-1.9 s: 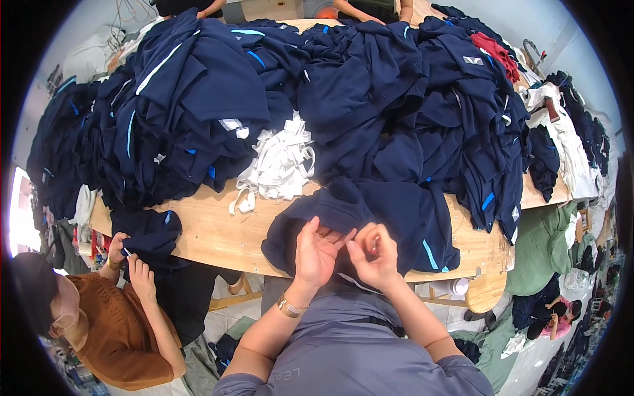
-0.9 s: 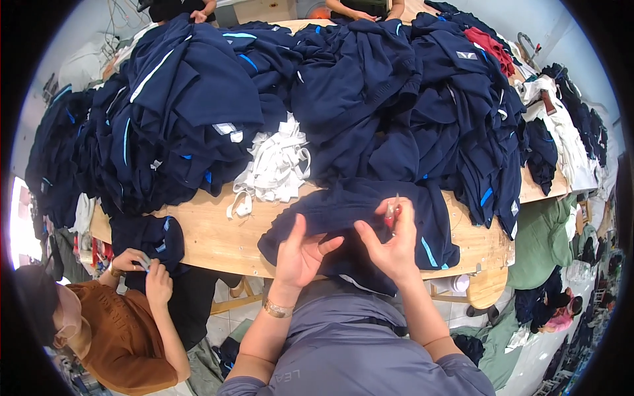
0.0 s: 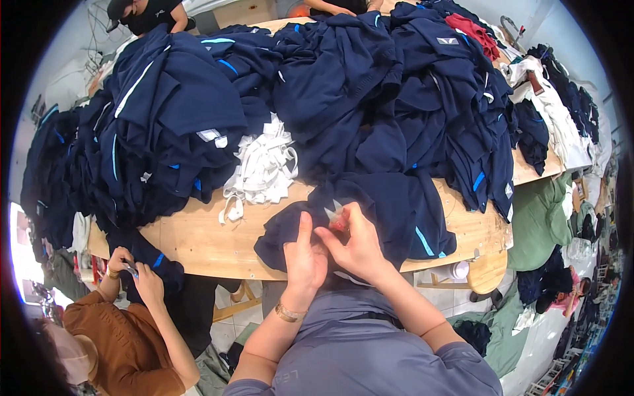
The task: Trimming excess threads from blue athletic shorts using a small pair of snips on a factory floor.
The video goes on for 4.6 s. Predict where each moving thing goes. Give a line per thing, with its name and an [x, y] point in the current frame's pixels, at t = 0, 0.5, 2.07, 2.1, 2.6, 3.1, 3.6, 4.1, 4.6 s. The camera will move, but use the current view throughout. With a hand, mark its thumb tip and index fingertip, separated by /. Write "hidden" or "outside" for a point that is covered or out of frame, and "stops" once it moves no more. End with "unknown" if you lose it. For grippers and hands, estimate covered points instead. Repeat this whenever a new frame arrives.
navy athletic shorts with light blue stripe: [365, 213] [350, 217] [349, 215] stops
small red-handled thread snips: [337, 217] [370, 210] [358, 222] [357, 219] [346, 223] [348, 223] [342, 225] stops
right hand: [324, 229]/[341, 221] [348, 228]/[362, 226] [349, 242]/[366, 237] [347, 238]/[365, 234] [337, 233]/[361, 228] [339, 232]/[361, 229] [334, 234]/[358, 231] stops

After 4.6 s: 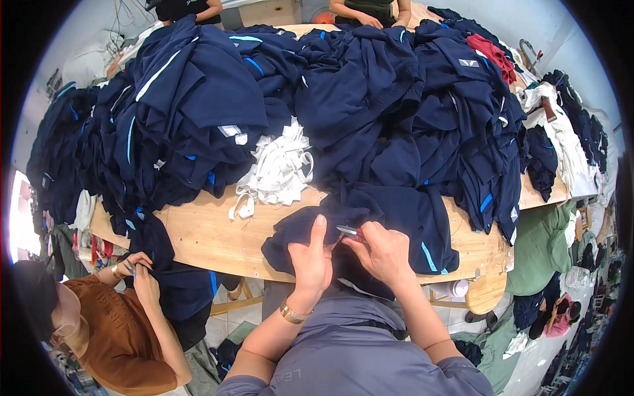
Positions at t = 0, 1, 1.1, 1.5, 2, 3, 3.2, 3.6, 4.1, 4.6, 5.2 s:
navy athletic shorts with light blue stripe: [362, 221] [363, 217] [363, 217] [359, 221] [364, 220] [375, 216] [379, 217] [371, 219] [383, 217] stops
small red-handled thread snips: [353, 233] [344, 247] [344, 248] [375, 233] [359, 232] [366, 225] [363, 227] [388, 215] [371, 218] [372, 226] [365, 222]
left hand: [317, 220]/[328, 219] [323, 219]/[324, 236] [326, 219]/[324, 238] [324, 217]/[333, 217] [315, 214]/[330, 215] [339, 229]/[336, 224] [343, 231]/[340, 227] [329, 219]/[338, 225] [329, 228]/[333, 223] [325, 222]/[331, 219] [341, 232]/[338, 228]
right hand: [345, 240]/[366, 240] [353, 236]/[351, 224] [354, 236]/[352, 225] [354, 230]/[364, 224] [348, 238]/[365, 238] [353, 226]/[351, 227] [356, 227]/[356, 228] [369, 226]/[365, 231] [350, 228]/[352, 232] [351, 238]/[351, 240] [355, 229]/[357, 230]

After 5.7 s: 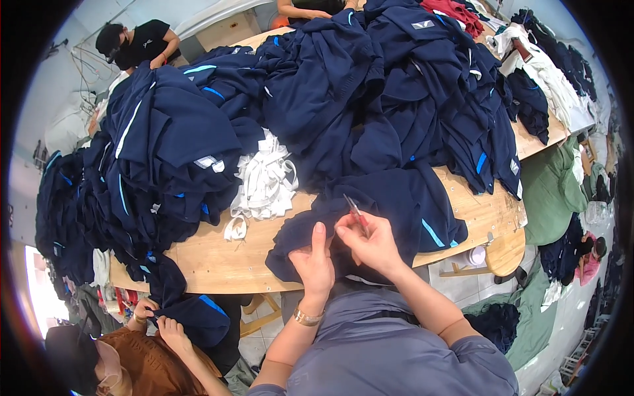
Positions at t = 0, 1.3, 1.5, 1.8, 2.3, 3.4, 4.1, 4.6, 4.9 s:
navy athletic shorts with light blue stripe: [369, 207] [358, 210] [358, 211] stops
small red-handled thread snips: [358, 216] [355, 224] [353, 227] [351, 227] [351, 229] [353, 240] [351, 254] [356, 248] [349, 251]
left hand: [317, 227]/[321, 223] [312, 222]/[324, 218] [313, 224]/[325, 221] [316, 225]/[325, 222] [314, 226]/[322, 223] [308, 232]/[322, 226] [308, 232]/[321, 230] [316, 229]/[330, 236] [323, 227]/[334, 235]
right hand: [341, 228]/[340, 230] [346, 235]/[358, 228] [345, 236]/[360, 228] [345, 236]/[359, 228] [346, 238]/[362, 230] [340, 237]/[343, 226] [337, 247]/[336, 242] [347, 238]/[339, 225] [351, 238]/[346, 227]

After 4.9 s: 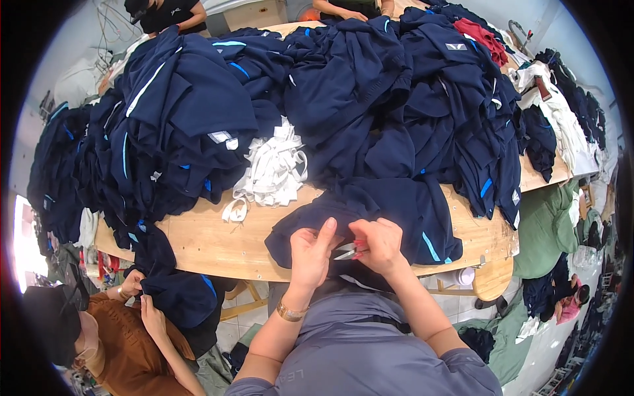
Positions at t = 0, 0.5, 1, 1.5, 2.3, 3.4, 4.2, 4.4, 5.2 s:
small red-handled thread snips: [352, 249] [342, 256] [372, 248] [369, 267] [352, 229] [355, 227] [344, 287] [358, 231] [353, 231]
left hand: [330, 222]/[339, 231] [330, 218]/[332, 233] [317, 212]/[329, 215] [308, 211]/[323, 211] [304, 213]/[323, 211] [307, 214]/[322, 217] [306, 214]/[323, 213] [305, 214]/[324, 213] [310, 214]/[316, 229]
right hand: [355, 237]/[354, 225] [357, 239]/[349, 224] [351, 235]/[359, 220] [346, 254]/[353, 242] [340, 240]/[361, 234] [344, 239]/[364, 231] [329, 282]/[339, 268] [344, 245]/[360, 236] [342, 243]/[364, 238]

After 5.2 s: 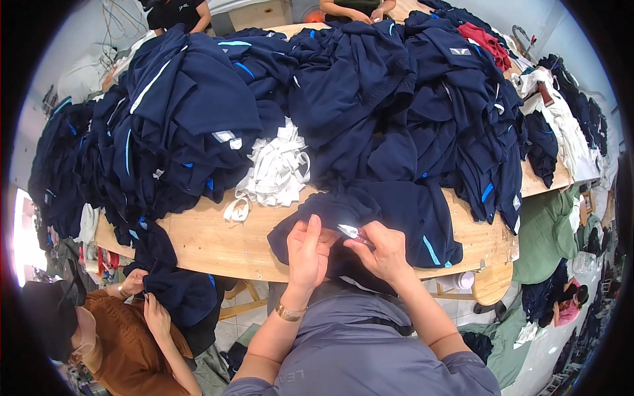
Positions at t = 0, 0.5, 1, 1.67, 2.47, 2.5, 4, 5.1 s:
navy athletic shorts with light blue stripe: [366, 218] [365, 218] [366, 212] [365, 212] [362, 225] [362, 225] [379, 234] [369, 235]
small red-handled thread snips: [355, 234] [354, 236] [367, 231] [378, 232] [393, 207] [391, 211] [393, 166] [356, 224]
left hand: [312, 215]/[317, 231] [317, 219]/[322, 236] [319, 221]/[326, 235] [321, 222]/[328, 227] [336, 229]/[335, 222] [335, 228]/[333, 217] [339, 241]/[345, 226] [294, 211]/[303, 202]
right hand: [343, 245]/[365, 240] [344, 246]/[367, 242] [348, 237]/[362, 224] [357, 228]/[363, 220] [363, 209]/[364, 203] [363, 212]/[365, 204] [371, 183]/[370, 184] [345, 234]/[348, 225]

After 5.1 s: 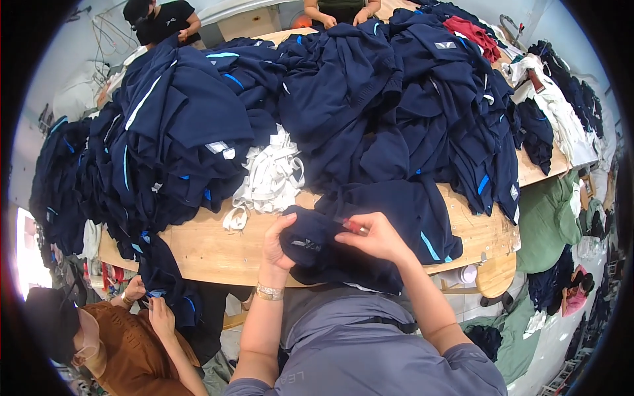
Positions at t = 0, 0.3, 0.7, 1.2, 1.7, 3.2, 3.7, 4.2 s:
navy athletic shorts with light blue stripe: [365, 236] [362, 236] [361, 234] [362, 228] [362, 221] [365, 222] [361, 226] [361, 220]
small red-handled thread snips: [351, 226] [364, 200] [345, 224] [360, 226] [348, 260] [353, 221] [357, 265] [354, 233]
left hand: [289, 217]/[298, 207] [306, 233]/[316, 218] [309, 233]/[308, 226] [318, 230]/[311, 223] [313, 221]/[305, 222] [323, 226]/[312, 227] [311, 221]/[302, 223] [315, 224]/[306, 226]
right hand: [341, 236]/[343, 227] [349, 216]/[352, 218] [334, 227]/[332, 212] [334, 234]/[335, 212] [340, 251]/[336, 246] [336, 235]/[351, 233] [348, 283]/[355, 266] [342, 245]/[367, 236]

